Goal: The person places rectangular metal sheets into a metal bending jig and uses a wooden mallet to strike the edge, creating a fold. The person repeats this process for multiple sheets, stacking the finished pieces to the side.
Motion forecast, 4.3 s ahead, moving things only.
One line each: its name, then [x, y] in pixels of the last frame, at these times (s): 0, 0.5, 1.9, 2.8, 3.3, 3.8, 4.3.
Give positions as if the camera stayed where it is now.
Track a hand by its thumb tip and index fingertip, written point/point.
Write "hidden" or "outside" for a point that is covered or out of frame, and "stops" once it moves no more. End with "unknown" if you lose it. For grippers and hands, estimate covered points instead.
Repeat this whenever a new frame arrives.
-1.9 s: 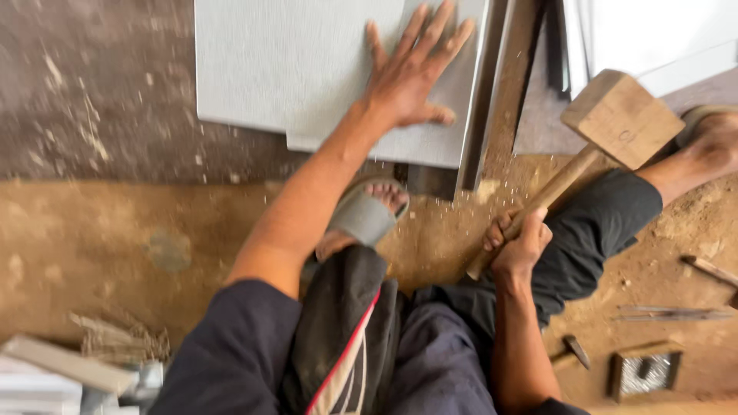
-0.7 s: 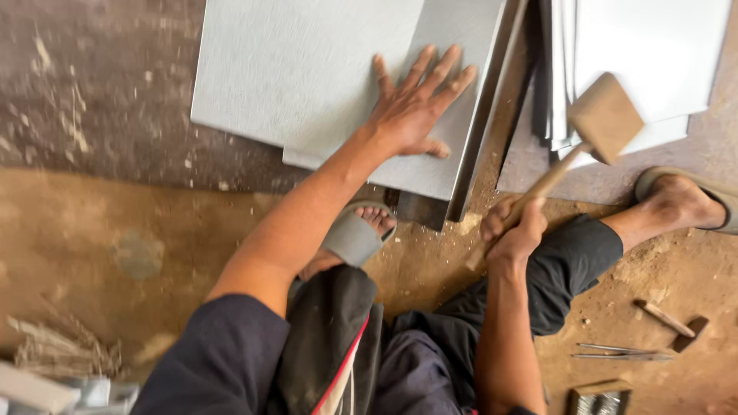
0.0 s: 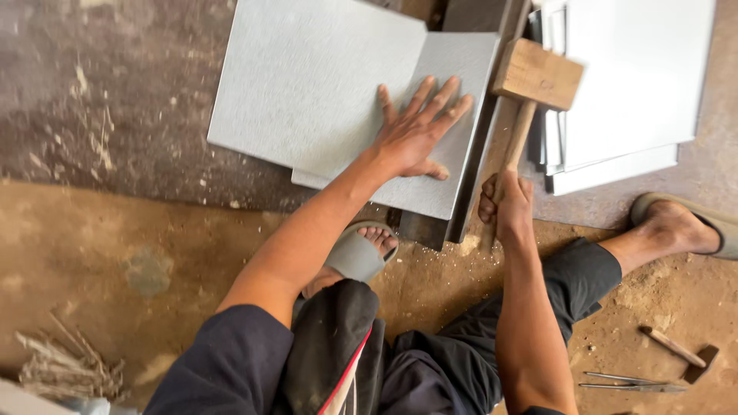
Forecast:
wooden mallet: [528, 110] [507, 245] [513, 243] stops
rectangular silver metal sheet: [427, 136] [421, 121] [395, 107] [380, 104] [278, 84] stops
rectangular silver metal sheet: [314, 90] [314, 90] [314, 90] [274, 46] [441, 102] [437, 105] [413, 122]
left hand: [439, 183]/[464, 102] [364, 211]/[373, 218] [316, 186]/[325, 200] [225, 109]/[219, 101] [347, 177]/[349, 161] [389, 217]/[392, 208] [436, 171]/[465, 132]
right hand: [524, 170]/[506, 196] [473, 280]/[476, 291] [409, 174]/[422, 159] [387, 184]/[407, 172] [473, 203]/[468, 193] [443, 191]/[447, 197] [491, 262]/[507, 268]

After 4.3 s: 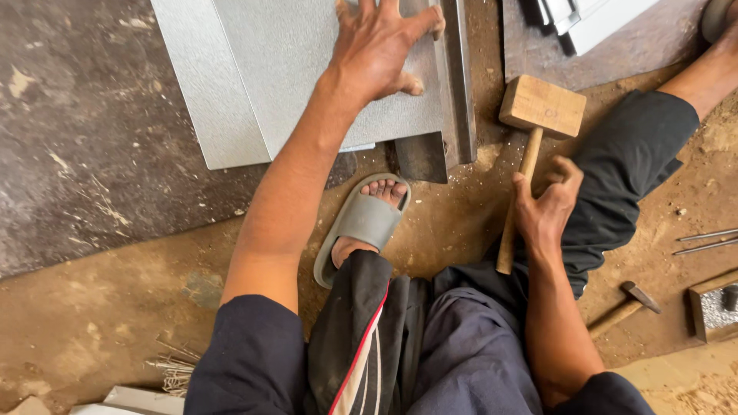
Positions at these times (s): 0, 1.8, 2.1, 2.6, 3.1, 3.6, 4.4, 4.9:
wooden mallet: [535, 136] [557, 124] [504, 135] outside outside outside outside [500, 2]
rectangular silver metal sheet: [334, 63] hidden [318, 54] [314, 42] stops
right hand: [519, 165]/[540, 164] [526, 198]/[505, 225] [523, 193]/[515, 220] [503, 60]/[487, 95] [522, 43]/[516, 81] [543, 37]/[514, 83] outside/[518, 42] [510, 113]/[511, 140]

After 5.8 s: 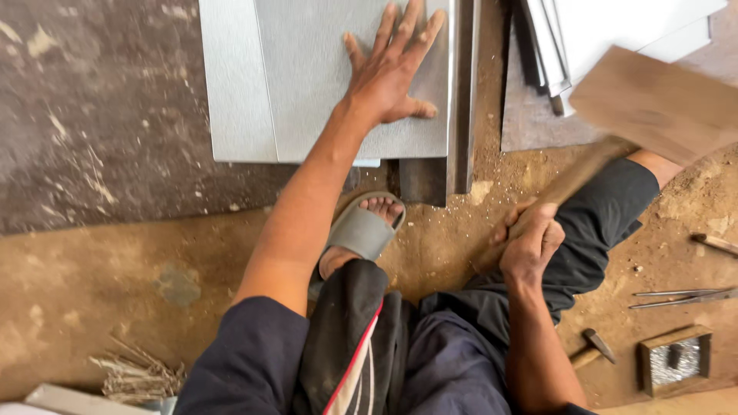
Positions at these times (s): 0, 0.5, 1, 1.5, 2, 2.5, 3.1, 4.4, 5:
wooden mallet: [628, 136] [559, 45] [506, 100] [500, 150] [504, 113] [511, 58] [520, 19] [519, 187] [519, 187]
rectangular silver metal sheet: [355, 71] [356, 61] [358, 69] [356, 84] [361, 75] [364, 64] [363, 59] [369, 90] [360, 66]
left hand: [430, 118]/[439, 14] [430, 122]/[439, 15] [432, 116]/[440, 13] [435, 115]/[441, 12] [436, 116]/[443, 8] [436, 116]/[442, 9] [434, 113]/[437, 13] [288, 105]/[282, 97] [423, 124]/[452, 70]
right hand: [528, 202]/[502, 217] [518, 148]/[499, 165] [514, 170]/[498, 194] [512, 209]/[497, 234] [510, 174]/[492, 197] [528, 131]/[507, 152] [525, 92]/[509, 125] [456, 145]/[460, 174] [466, 137]/[466, 160]

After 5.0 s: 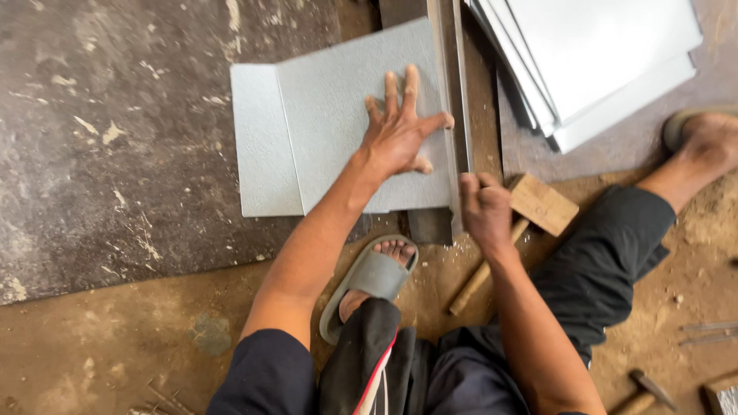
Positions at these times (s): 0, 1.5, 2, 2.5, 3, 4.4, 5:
wooden mallet: [527, 221] [524, 192] [497, 212] [497, 218] [492, 176] [604, 37] [565, 56]
rectangular silver metal sheet: [367, 127] [363, 130] [359, 142] [365, 153] [366, 126] stops
right hand: [469, 179]/[473, 199] [504, 269]/[494, 288] [505, 277]/[493, 301] [520, 273]/[511, 306] [498, 224]/[492, 253] [537, 147]/[513, 173] [536, 113]/[517, 142]

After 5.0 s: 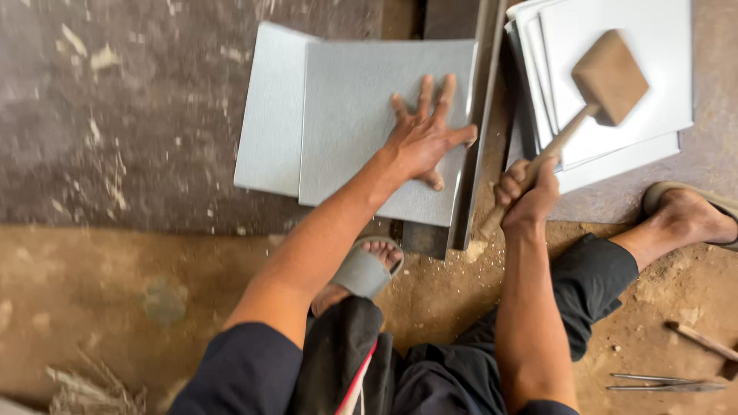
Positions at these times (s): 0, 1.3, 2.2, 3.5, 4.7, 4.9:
wooden mallet: [590, 108] [530, 209] [623, 150] [534, 209] [569, 106] [556, 145]
left hand: [436, 192]/[472, 131] [427, 122]/[435, 89] [431, 121]/[443, 93] [439, 117]/[463, 95] stops
right hand: [545, 153]/[521, 175] [491, 277]/[478, 297] [524, 212]/[501, 230] [518, 259]/[491, 279] [520, 163]/[511, 182] [538, 198]/[521, 221]

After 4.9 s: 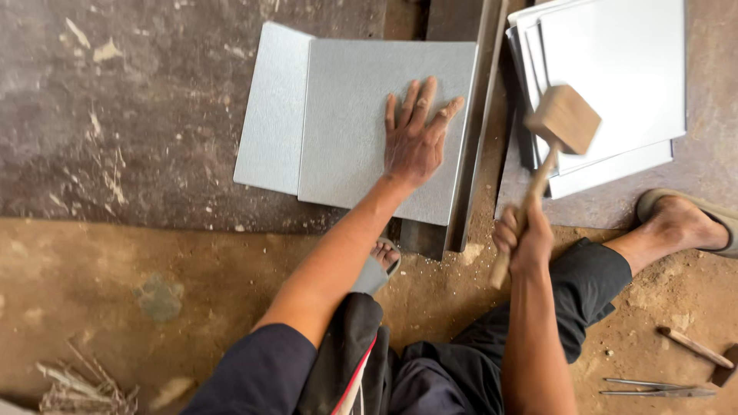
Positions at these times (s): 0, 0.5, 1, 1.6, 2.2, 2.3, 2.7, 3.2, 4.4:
wooden mallet: [553, 148] [551, 261] [574, 253] stops
rectangular silver metal sheet: [274, 111] [274, 111] [274, 111] [335, 119] [339, 116] [358, 122] [405, 126] [492, 128] [409, 118]
rectangular silver metal sheet: [384, 127] [384, 127] [468, 129] [673, 138] stops
left hand: [442, 122]/[458, 99] [319, 180]/[306, 157] [345, 187]/[337, 167] [293, 170]/[244, 127] [231, 141]/[238, 153] [253, 145]/[260, 158] [276, 143]/[278, 158] [261, 114]/[284, 91] [429, 180]/[464, 134]
right hand: [534, 202]/[518, 224] [511, 263]/[530, 247] [514, 207]/[524, 209] [569, 199]/[606, 178] [464, 211]/[462, 201] [470, 210]/[456, 202] [465, 205]/[447, 202] [446, 233]/[438, 246] [452, 178]/[452, 202]

